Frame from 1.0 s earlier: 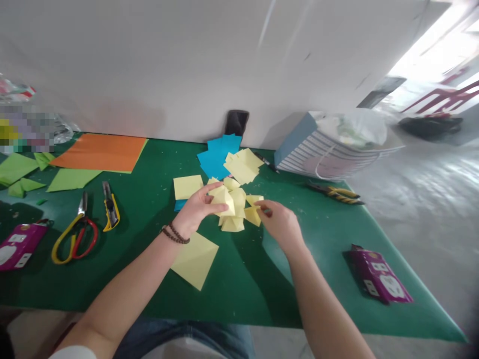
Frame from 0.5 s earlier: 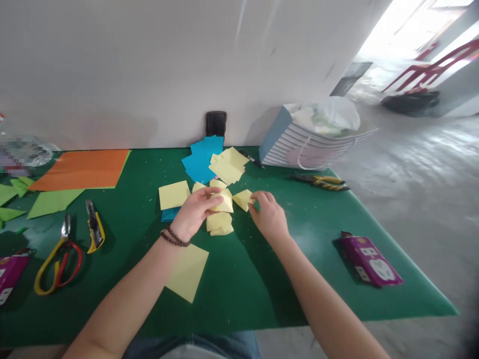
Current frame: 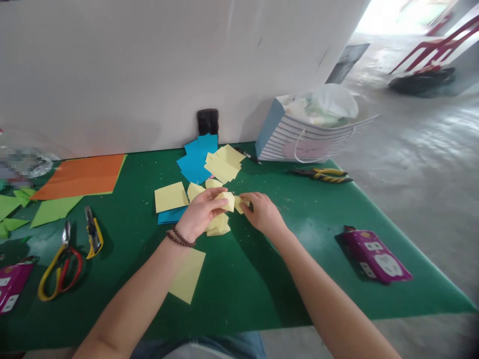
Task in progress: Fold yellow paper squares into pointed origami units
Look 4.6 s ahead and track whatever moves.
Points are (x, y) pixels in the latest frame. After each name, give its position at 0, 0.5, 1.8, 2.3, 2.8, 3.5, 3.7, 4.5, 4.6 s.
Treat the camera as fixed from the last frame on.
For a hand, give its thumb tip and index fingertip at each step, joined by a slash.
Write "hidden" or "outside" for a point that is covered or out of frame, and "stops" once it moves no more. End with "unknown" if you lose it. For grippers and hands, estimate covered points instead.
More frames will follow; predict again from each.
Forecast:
left hand: (228, 198)/(228, 190) (244, 214)/(243, 194) (208, 210)/(216, 204) (235, 197)/(238, 200) (241, 200)/(240, 203) (238, 199)/(238, 202) (239, 197)/(238, 200) (224, 193)/(232, 197) (223, 193)/(230, 199)
right hand: (243, 202)/(238, 196) (245, 209)/(237, 203) (239, 210)/(233, 191) (243, 209)/(239, 189) (248, 203)/(245, 201) (248, 204)/(242, 200) (252, 198)/(247, 192) (244, 206)/(237, 202) (244, 207)/(236, 204)

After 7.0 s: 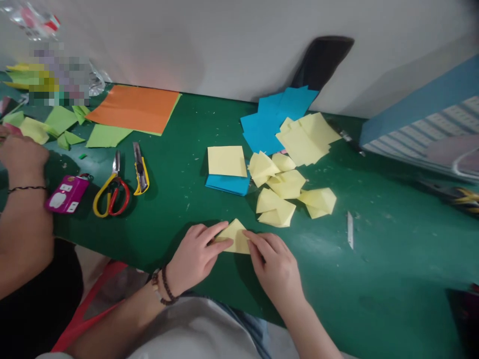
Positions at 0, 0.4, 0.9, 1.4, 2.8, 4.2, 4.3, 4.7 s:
yellow paper square: (235, 238) (237, 236) (237, 236) (237, 236) (238, 239) (234, 235) (237, 238) (242, 247)
left hand: (216, 248)/(232, 243) (217, 247)/(233, 246) (215, 246)/(232, 242) (222, 246)/(233, 236) (217, 236)/(231, 238) (221, 242)/(235, 224) (222, 241)/(239, 221) (221, 239)/(247, 220)
right hand: (252, 242)/(244, 233) (251, 240)/(243, 230) (250, 239)/(243, 229) (250, 240)/(243, 228) (264, 255)/(262, 257) (250, 250)/(255, 247) (249, 251)/(253, 247) (250, 253)/(249, 241)

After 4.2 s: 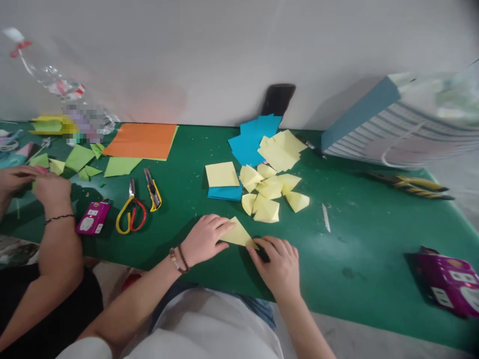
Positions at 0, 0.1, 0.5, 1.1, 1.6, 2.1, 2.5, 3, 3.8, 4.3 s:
yellow paper square: (237, 233) (238, 235) (239, 239) (232, 244) (228, 239) (227, 232) stops
left hand: (227, 242)/(236, 225) (228, 242)/(239, 223) (227, 240)/(245, 221) (208, 242)/(221, 252) (202, 238)/(220, 236) (219, 244)/(222, 239) (217, 239)/(228, 229) (216, 237)/(228, 225) stops
right hand: (251, 245)/(255, 243) (250, 246)/(254, 243) (252, 248)/(249, 238) (248, 265)/(243, 250) (245, 255)/(234, 252) (240, 241)/(238, 232) (236, 230)/(236, 230) (237, 228)/(235, 225) stops

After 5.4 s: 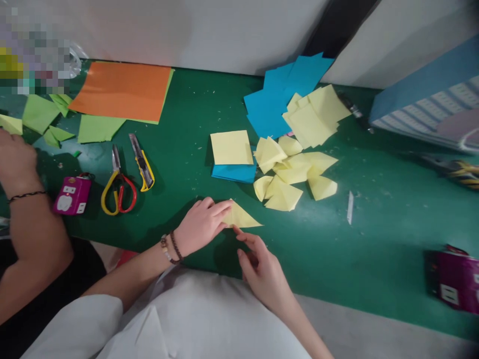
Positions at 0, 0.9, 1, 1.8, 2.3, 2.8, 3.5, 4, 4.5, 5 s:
yellow paper square: (237, 216) (233, 216) (232, 217) (236, 218) (239, 220) (243, 229) (238, 230) stops
left hand: (226, 222)/(231, 208) (215, 214)/(231, 209) (214, 213)/(231, 209) (216, 212)/(231, 210) (223, 217)/(238, 208) (223, 221)/(246, 224) (222, 238)/(222, 235) (235, 232)/(232, 217) (225, 235)/(234, 221) (231, 231)/(231, 227)
right hand: (241, 250)/(239, 241) (246, 225)/(246, 230) (243, 225)/(243, 231) (204, 231)/(207, 239) (251, 232)/(254, 229) (259, 240)/(248, 235) (248, 240)/(249, 237) (252, 228)/(250, 223) (250, 227)/(248, 223) (249, 227)/(246, 223)

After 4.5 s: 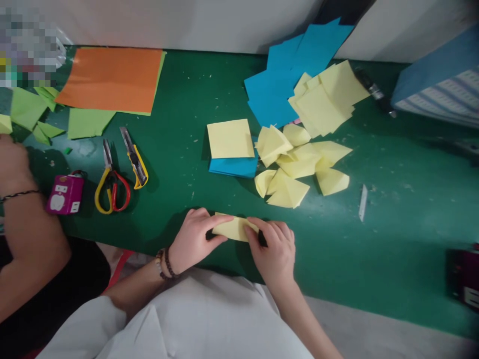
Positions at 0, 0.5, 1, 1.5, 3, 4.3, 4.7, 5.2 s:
left hand: (223, 234)/(232, 219) (230, 230)/(229, 225) (228, 228)/(229, 221) (227, 228)/(229, 220) (224, 227)/(229, 218) (209, 224)/(225, 216) (215, 227)/(227, 218) (215, 227)/(227, 214)
right hand: (249, 225)/(248, 221) (248, 225)/(246, 221) (248, 224)/(247, 221) (248, 225)/(247, 221) (233, 276)/(235, 249) (215, 233)/(217, 239) (240, 235)/(237, 228) (252, 234)/(255, 232)

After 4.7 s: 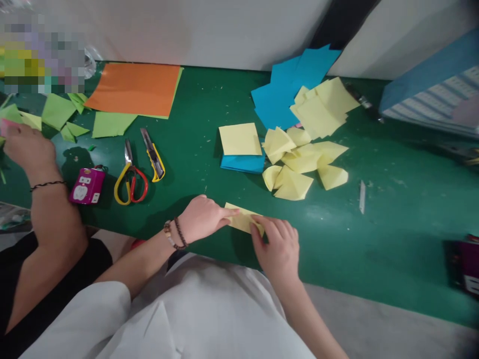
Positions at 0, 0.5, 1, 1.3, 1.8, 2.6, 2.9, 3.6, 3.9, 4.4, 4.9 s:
left hand: (226, 218)/(237, 211) (226, 219)/(237, 207) (236, 226)/(253, 225) (221, 225)/(234, 234) (233, 225)/(229, 221) (234, 213)/(234, 213) (234, 213)/(234, 212) (233, 214)/(235, 210) (233, 214)/(234, 210) (231, 214)/(235, 210) (229, 218)/(233, 210)
right hand: (251, 225)/(248, 219) (262, 224)/(265, 223) (261, 242)/(256, 235) (268, 234)/(251, 230) (257, 221)/(257, 219) (258, 212)/(252, 210) (257, 212)/(252, 210) (257, 212)/(252, 209) (257, 212)/(252, 210) (257, 212)/(252, 209) (248, 251)/(242, 243)

